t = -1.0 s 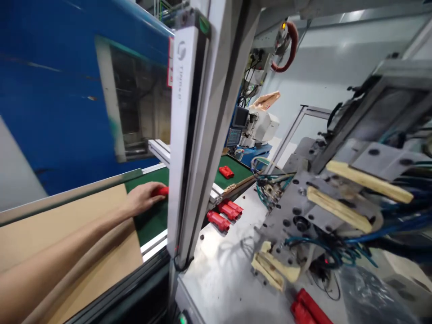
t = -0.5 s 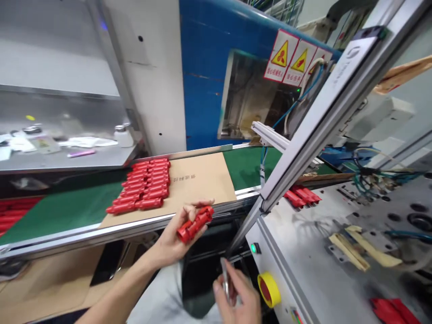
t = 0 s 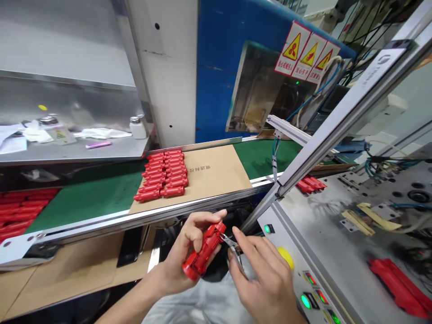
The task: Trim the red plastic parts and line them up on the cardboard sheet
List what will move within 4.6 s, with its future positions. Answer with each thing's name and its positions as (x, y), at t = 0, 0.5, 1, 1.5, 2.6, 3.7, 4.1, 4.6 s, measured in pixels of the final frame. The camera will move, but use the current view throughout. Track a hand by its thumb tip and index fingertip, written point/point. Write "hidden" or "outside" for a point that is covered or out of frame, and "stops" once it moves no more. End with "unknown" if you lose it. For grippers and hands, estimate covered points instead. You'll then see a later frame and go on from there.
red plastic part: (205, 251) (192, 254) (186, 249) (188, 249) (190, 257) (196, 255) (191, 236) (203, 249)
metal cutting nippers: (234, 248) (219, 246) (217, 242) (224, 238) (245, 235) (227, 243) (245, 231) (236, 246)
left hand: (217, 248)/(199, 252) (195, 247)/(186, 266) (202, 240)/(183, 246) (202, 242)/(184, 246) (205, 251)/(186, 256) (206, 254)/(195, 255) (203, 237)/(196, 227) (215, 248)/(220, 230)
right hand: (239, 249)/(234, 228) (226, 245)/(217, 227) (222, 241)/(214, 224) (230, 241)/(224, 218) (236, 236)/(230, 221) (234, 244)/(223, 225) (234, 233)/(231, 221) (223, 248)/(215, 239)

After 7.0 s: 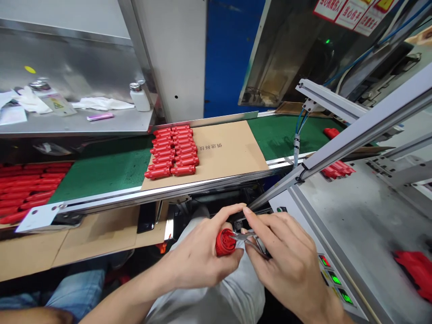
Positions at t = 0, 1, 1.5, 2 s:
metal cutting nippers: (247, 238) (240, 234) stops
left hand: (235, 252)/(247, 208) (232, 254)/(246, 214) (233, 253)/(246, 218) (229, 255)/(245, 222)
right hand: (254, 233)/(245, 210) (250, 229)/(244, 209) (249, 229)/(244, 209) (245, 230)/(238, 211)

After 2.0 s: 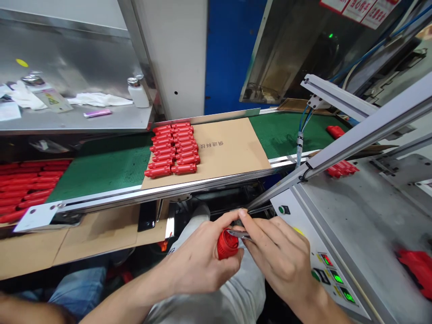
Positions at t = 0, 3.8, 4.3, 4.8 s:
red plastic part: (227, 244) hidden hidden (201, 127)
red plastic part: (334, 133) hidden hidden (256, 191)
red plastic part: (338, 131) hidden hidden (280, 139)
metal cutting nippers: (242, 235) hidden hidden (291, 248)

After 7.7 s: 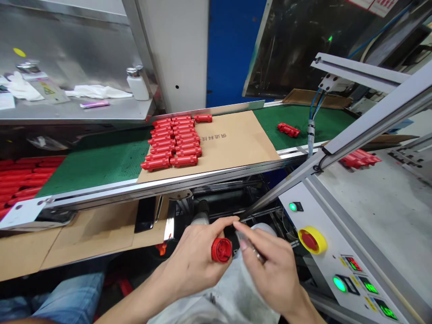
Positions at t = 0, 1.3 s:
red plastic part: (221, 249) (230, 252)
metal cutting nippers: (247, 245) (265, 246)
left hand: (224, 251)/(240, 222) (238, 254)/(242, 221)
right hand: (246, 240)/(235, 221) (268, 254)/(264, 224)

